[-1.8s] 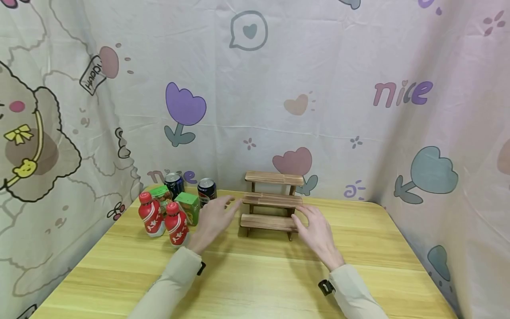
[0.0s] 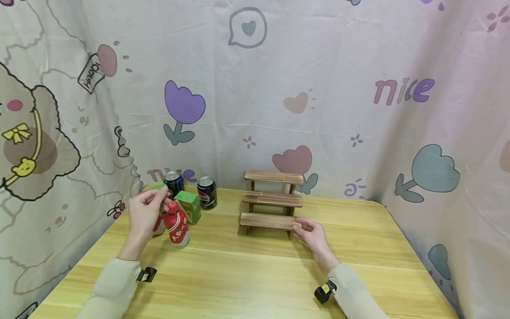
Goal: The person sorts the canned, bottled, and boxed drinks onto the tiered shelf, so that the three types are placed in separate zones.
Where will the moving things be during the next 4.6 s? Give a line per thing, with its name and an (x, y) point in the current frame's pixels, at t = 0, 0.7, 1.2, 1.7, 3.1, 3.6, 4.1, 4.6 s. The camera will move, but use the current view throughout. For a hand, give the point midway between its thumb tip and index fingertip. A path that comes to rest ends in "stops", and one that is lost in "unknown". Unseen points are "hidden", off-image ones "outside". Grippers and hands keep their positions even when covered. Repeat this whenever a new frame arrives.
red and white drink bottle: (177, 225) (177, 225) (177, 225) (178, 225) (192, 215) (202, 204) (221, 196) (232, 186)
left hand: (161, 191) (165, 203) (166, 213) (164, 217) (183, 205) (192, 192) (214, 184) (226, 173)

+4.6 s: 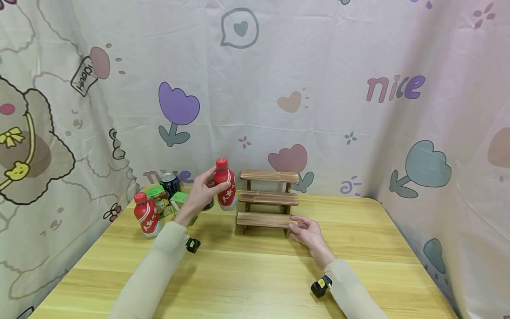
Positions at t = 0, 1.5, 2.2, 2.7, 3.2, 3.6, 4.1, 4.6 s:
red and white drink bottle: (226, 185) (268, 162) (279, 157) stops
left hand: (221, 173) (269, 153) (280, 146) (281, 145) (280, 145) (281, 145) (279, 146) (267, 146)

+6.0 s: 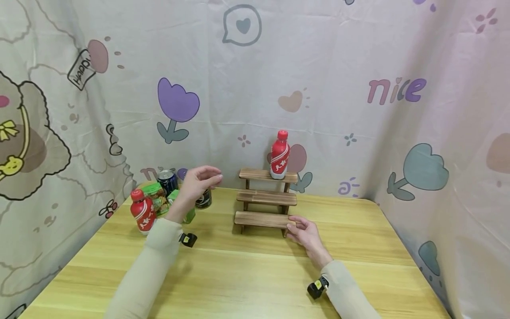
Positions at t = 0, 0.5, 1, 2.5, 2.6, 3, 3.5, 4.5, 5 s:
red and white drink bottle: (143, 212) (143, 212) (143, 212) (143, 212) (143, 212) (143, 212) (148, 215) (152, 206) (157, 199)
left hand: (215, 175) (194, 179) (175, 179) (130, 191) (131, 192) (134, 202) (136, 203) (134, 194) (142, 186)

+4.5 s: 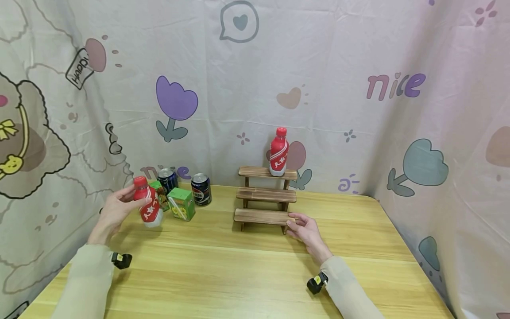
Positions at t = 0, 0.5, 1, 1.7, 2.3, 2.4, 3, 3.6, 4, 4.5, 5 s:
red and white drink bottle: (148, 202) (153, 194) (166, 189) (183, 182) (197, 176) (200, 176) (219, 170) (232, 163) (235, 160) (242, 156) (251, 153)
left hand: (133, 193) (142, 185) (156, 179) (174, 169) (190, 162) (193, 161) (212, 156) (227, 151) (231, 148) (240, 143) (250, 141)

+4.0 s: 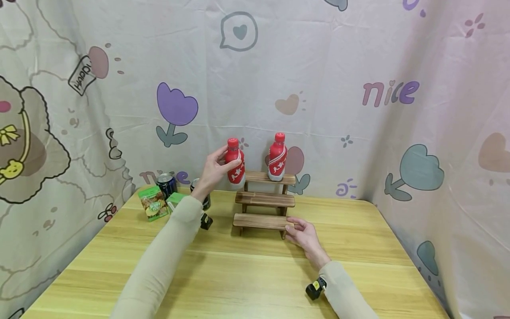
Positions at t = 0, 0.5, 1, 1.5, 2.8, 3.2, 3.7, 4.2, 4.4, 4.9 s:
red and white drink bottle: (235, 163) (242, 160) (251, 157) (256, 157) stops
left hand: (231, 152) (240, 147) (249, 145) (256, 145) (259, 143) (258, 143) (255, 144) (244, 149) (239, 152) (226, 159)

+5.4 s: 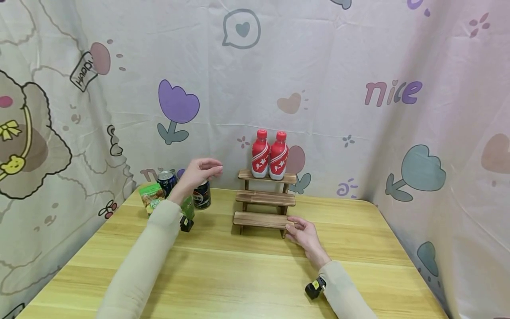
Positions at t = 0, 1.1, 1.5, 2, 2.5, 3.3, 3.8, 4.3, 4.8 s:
green juice box: (186, 208) (186, 208) (186, 208) (186, 208) (186, 208) (182, 208) (186, 208) (190, 205) (196, 202)
left hand: (216, 167) (183, 182) (173, 185) (168, 189) (172, 193) (171, 201) (173, 199) (177, 194) (183, 192)

